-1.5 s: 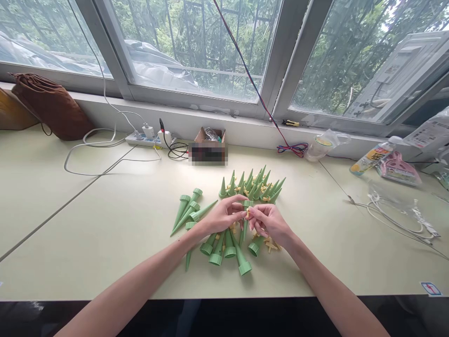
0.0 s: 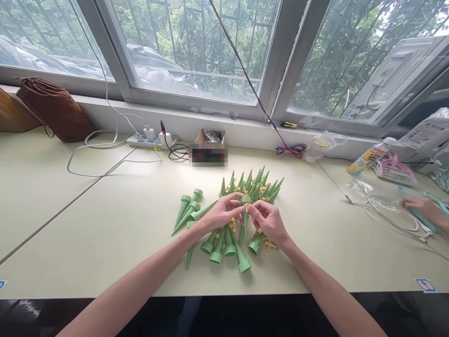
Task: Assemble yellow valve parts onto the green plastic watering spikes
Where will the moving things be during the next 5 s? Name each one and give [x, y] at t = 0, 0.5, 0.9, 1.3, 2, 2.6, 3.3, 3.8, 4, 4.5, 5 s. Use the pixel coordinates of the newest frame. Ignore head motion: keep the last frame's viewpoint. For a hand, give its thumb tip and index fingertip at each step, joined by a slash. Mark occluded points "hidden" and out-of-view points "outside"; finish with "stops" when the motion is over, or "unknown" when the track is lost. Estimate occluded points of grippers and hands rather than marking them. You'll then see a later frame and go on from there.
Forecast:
green plastic watering spike: [246, 214] [244, 213] [239, 206] [242, 208] [242, 212] [242, 215] [241, 215] [241, 211] stops
yellow plastic valve: [248, 207] [247, 205] [245, 198] [248, 202] [250, 207] [248, 210] [248, 213] [248, 206] [246, 203] stops
left hand: [248, 207]/[249, 200] [250, 209]/[246, 198] [248, 204]/[243, 193] [250, 210]/[247, 196] [249, 215]/[247, 201] [249, 215]/[246, 203] [244, 206]/[246, 205] [241, 202]/[246, 201] [239, 198]/[241, 196] stops
right hand: [249, 207]/[251, 216] [263, 201]/[254, 216] [264, 197]/[260, 210] [265, 208]/[264, 212] [260, 206]/[256, 207] [257, 209]/[255, 212] [257, 206]/[256, 212] [256, 203]/[255, 205] stops

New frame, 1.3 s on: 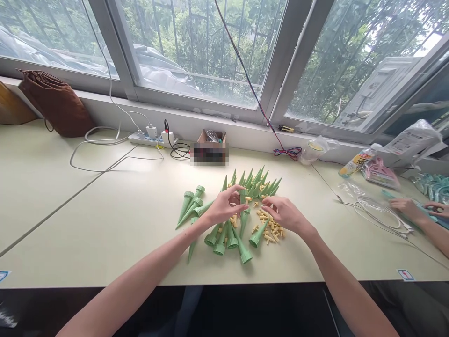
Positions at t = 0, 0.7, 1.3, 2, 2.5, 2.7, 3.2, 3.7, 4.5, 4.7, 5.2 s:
yellow plastic valve: [248, 199] [249, 204] [248, 207] [248, 210] [248, 203] stops
left hand: [250, 207]/[247, 193] [249, 211]/[247, 198] [249, 212]/[246, 201] [244, 203]/[246, 203] [242, 199]/[245, 199] [240, 195]/[242, 194] [241, 194]/[243, 193] [242, 194]/[242, 193] [241, 194]/[243, 195] stops
right hand: [263, 206]/[262, 209] [259, 204]/[254, 205] [256, 207]/[253, 210] [256, 204]/[255, 209] [255, 201]/[254, 203] stops

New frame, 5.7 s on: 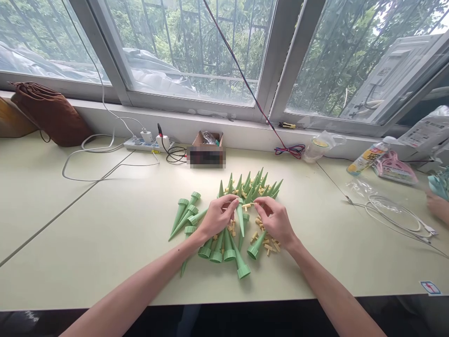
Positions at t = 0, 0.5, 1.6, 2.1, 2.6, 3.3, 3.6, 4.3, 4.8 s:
left hand: [240, 201]/[242, 203] [240, 202]/[240, 202] [243, 206]/[241, 202] [247, 213]/[240, 202] stops
right hand: [256, 205]/[253, 204] [258, 206]/[255, 204] [251, 210]/[249, 210] stops

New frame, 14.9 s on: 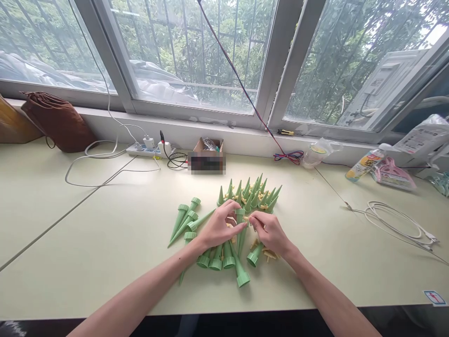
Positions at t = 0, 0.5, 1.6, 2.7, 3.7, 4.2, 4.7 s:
green plastic watering spike: [240, 226] [240, 225] [240, 225] [240, 225] [239, 226] [240, 225] [241, 215]
yellow plastic valve: [247, 219] [247, 217] [247, 216] [248, 218] [248, 219] [248, 219] [246, 207]
left hand: [247, 223]/[244, 214] [248, 221]/[242, 212] [247, 220]/[242, 212] [247, 223]/[244, 214] [247, 226]/[244, 216] [248, 224]/[244, 214] [240, 205]/[238, 204]
right hand: [251, 217]/[254, 229] [248, 219]/[248, 221] [249, 218]/[249, 220] [250, 217]/[253, 226] [249, 218]/[253, 229] [251, 214]/[256, 228] [247, 219]/[247, 224]

